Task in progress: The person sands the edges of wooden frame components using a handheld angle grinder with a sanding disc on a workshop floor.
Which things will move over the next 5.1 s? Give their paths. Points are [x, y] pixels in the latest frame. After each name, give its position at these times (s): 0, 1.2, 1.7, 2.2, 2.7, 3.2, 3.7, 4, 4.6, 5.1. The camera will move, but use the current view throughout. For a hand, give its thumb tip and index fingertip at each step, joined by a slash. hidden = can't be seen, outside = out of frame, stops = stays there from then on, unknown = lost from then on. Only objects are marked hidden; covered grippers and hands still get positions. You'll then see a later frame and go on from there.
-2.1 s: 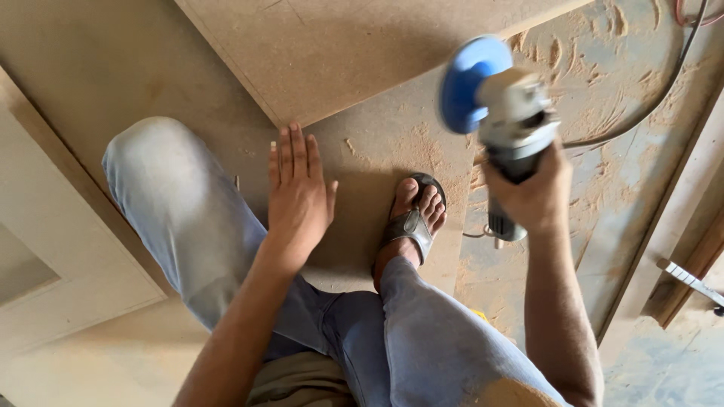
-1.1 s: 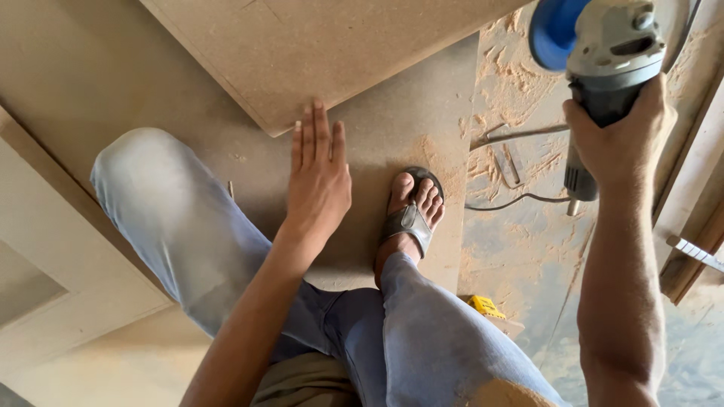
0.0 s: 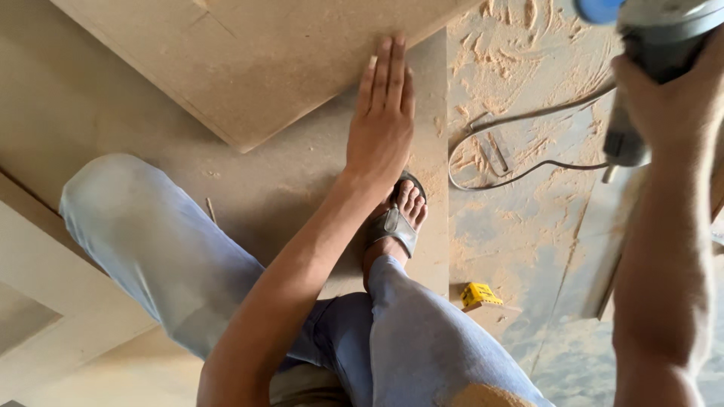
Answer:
angle grinder with blue sanding disc: [662, 34] [645, 91] [606, 108] [609, 100] [602, 103] [590, 114] [647, 132] [647, 77] [662, 84] [648, 125]
L-shaped wooden frame piece: [283, 57] [356, 37] [377, 35] [417, 15] [411, 9] [410, 18] [380, 8] [373, 2] [326, 25] outside
left hand: [387, 106]/[401, 65] [501, 30]/outside outside [499, 42]/outside [518, 23]/outside [574, 1]/outside [365, 131]/[350, 42] [382, 119]/[360, 37] [378, 73]/[403, 18] outside
right hand: [621, 77]/[661, 38] [618, 118]/[638, 99] [611, 122]/[587, 104] [630, 108]/[583, 91] [630, 110]/[583, 92] [611, 118]/[564, 104] [640, 138]/[613, 116] [632, 97]/[604, 60] [648, 108]/[622, 73] [621, 136]/[620, 117]

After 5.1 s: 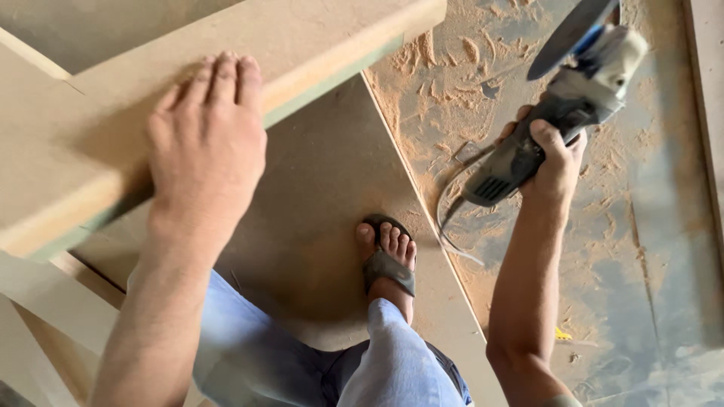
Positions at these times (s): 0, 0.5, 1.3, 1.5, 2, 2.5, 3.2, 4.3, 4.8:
angle grinder with blue sanding disc: [568, 104] [539, 97] [418, 122] [489, 88] [474, 100] [525, 69] [563, 126] [508, 148] [532, 125]
L-shaped wooden frame piece: [136, 96] [111, 51] [94, 64] [102, 58] [102, 43] [98, 37] [258, 91] [312, 43] [330, 60]
left hand: [243, 103]/[241, 63] [238, 101]/[238, 31] [237, 103]/[236, 32] [239, 103]/[239, 34] [238, 99]/[239, 25] [230, 104]/[232, 27] [330, 128]/[324, 73] [397, 65]/[387, 9] [382, 103]/[401, 64]
right hand: [539, 125]/[542, 103] [516, 119]/[506, 99] [408, 161]/[425, 103] [459, 123]/[481, 75] [444, 139]/[466, 85] [489, 102]/[510, 65] [521, 149]/[530, 138] [464, 163]/[468, 148] [482, 139]/[494, 128]

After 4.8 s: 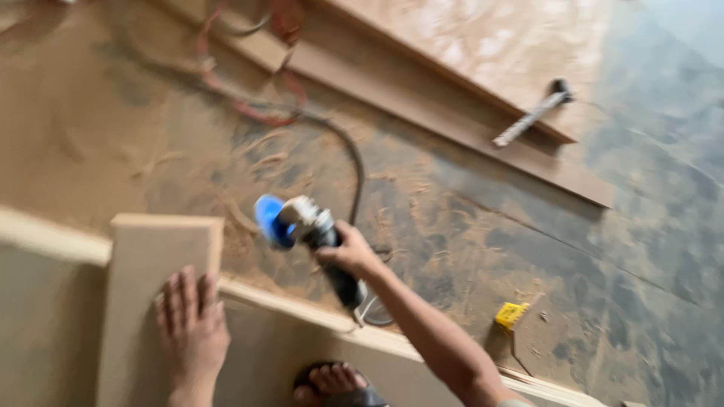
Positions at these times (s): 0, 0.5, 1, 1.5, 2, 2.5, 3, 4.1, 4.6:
angle grinder with blue sanding disc: [318, 232] [310, 226] [297, 254] [298, 291] [298, 291] [298, 291] [298, 291] [351, 214] [316, 173]
L-shaped wooden frame piece: [147, 328] outside outside outside outside outside outside outside outside
left hand: [220, 305]/[206, 275] [191, 389]/[149, 379] outside outside outside outside outside outside outside
right hand: [314, 254]/[319, 235] [328, 202]/[312, 222] [310, 265]/[314, 255] [242, 248]/[247, 232] [171, 233]/[211, 212] [285, 318]/[309, 315] [273, 355]/[275, 356] [343, 235]/[348, 231] [284, 193]/[281, 178]

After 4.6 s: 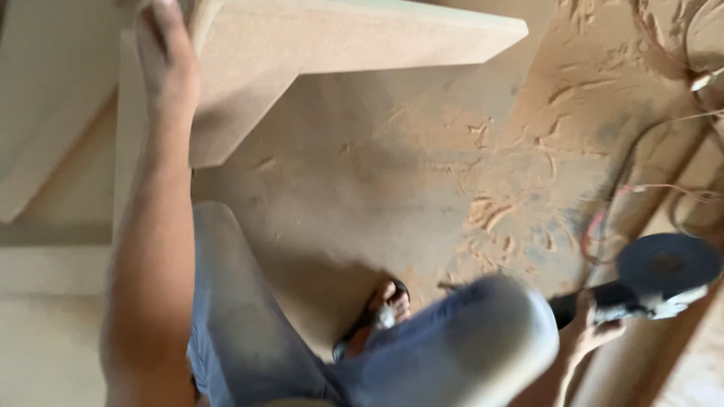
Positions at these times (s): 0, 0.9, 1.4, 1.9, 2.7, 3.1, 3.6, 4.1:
angle grinder with blue sanding disc: [628, 294] [360, 108] [308, 96] [208, 66] [341, 65] [361, 54] [204, 47] [224, 56]
L-shaped wooden frame piece: [277, 45] [212, 44] [219, 44] [182, 88] [210, 51] [220, 41] [189, 68] [185, 71]
left hand: [171, 10]/[173, 0] [112, 7]/[164, 40] [114, 6]/[165, 45] [103, 9]/[157, 56] [91, 18]/[133, 26] [103, 16]/[136, 20] [125, 11]/[167, 42] [121, 12]/[164, 46]
right hand: [596, 260]/[599, 253] [368, 121]/[357, 107] [313, 104]/[313, 104] [220, 107]/[250, 66] [331, 99]/[366, 65] [339, 87]/[371, 49] [214, 88]/[247, 47] [232, 97]/[268, 58]

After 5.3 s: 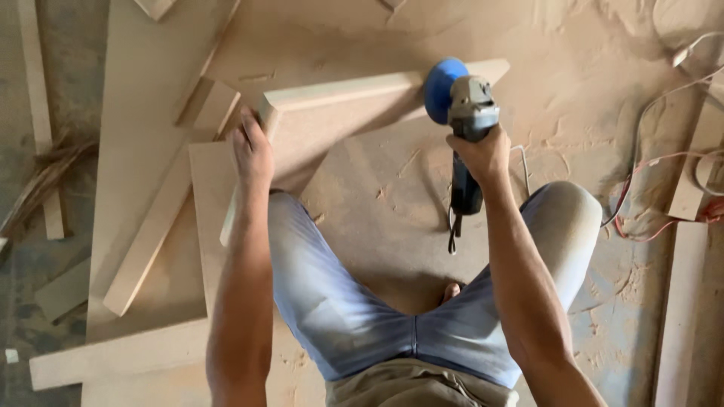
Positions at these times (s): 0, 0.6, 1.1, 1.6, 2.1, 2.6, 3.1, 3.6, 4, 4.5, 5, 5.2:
angle grinder with blue sanding disc: [472, 118] [373, 128] [380, 130] [454, 133] [435, 126] [362, 133] [444, 122] [476, 103] [428, 115] [350, 135] [416, 137] [440, 129]
L-shaped wooden frame piece: [322, 124] [309, 146] [308, 141] [330, 128] [330, 125] [307, 166] [325, 132] [307, 125] [312, 122] [306, 164] [307, 144] [283, 153]
left hand: [249, 109]/[264, 119] [266, 104]/[285, 123] [265, 106]/[282, 118] [259, 109]/[276, 124] [254, 113]/[275, 122] [258, 117]/[280, 133] [246, 123]/[267, 132] [231, 118]/[245, 124] [234, 113]/[252, 118] [246, 123]/[273, 142] [228, 133]/[243, 139] [195, 157]/[204, 159]
right hand: [448, 139]/[464, 129] [361, 161]/[386, 128] [370, 162]/[398, 126] [439, 161]/[458, 139] [419, 158]/[434, 134] [359, 166]/[375, 131] [432, 153]/[450, 125] [458, 126]/[474, 115] [411, 147]/[425, 118] [344, 171]/[359, 121] [402, 168]/[420, 130] [427, 159]/[445, 129]

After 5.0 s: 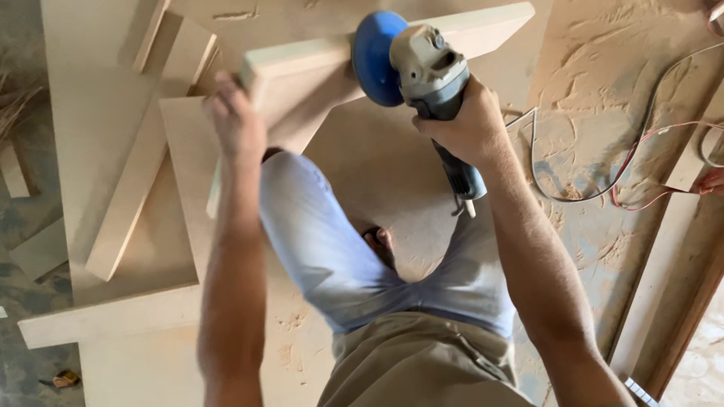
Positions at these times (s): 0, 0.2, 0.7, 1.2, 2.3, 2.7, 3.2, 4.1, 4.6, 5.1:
angle grinder with blue sanding disc: [434, 85] [459, 78] [493, 89] [418, 97] [485, 60] [533, 49] [395, 87] [514, 46] [387, 85] [509, 49]
L-shaped wooden frame piece: [311, 90] [283, 101] [276, 115] [286, 89] [303, 82] [297, 84] [291, 80] [287, 85] [287, 83] [293, 85]
left hand: [223, 73]/[239, 81] [186, 99]/[194, 104] [231, 108]/[201, 92] [289, 105]/[241, 68] [286, 103]/[235, 65] [280, 104]/[225, 65] [286, 99]/[236, 54] [277, 110]/[224, 67] [281, 106]/[228, 55] [278, 108]/[225, 58]
right hand: [417, 120]/[439, 77] [442, 111]/[464, 78] [470, 117]/[485, 90] [411, 126]/[428, 93] [471, 88]/[500, 55] [506, 78]/[530, 59] [400, 118]/[427, 80] [490, 76]/[508, 58] [394, 118]/[423, 80] [492, 79]/[514, 57]

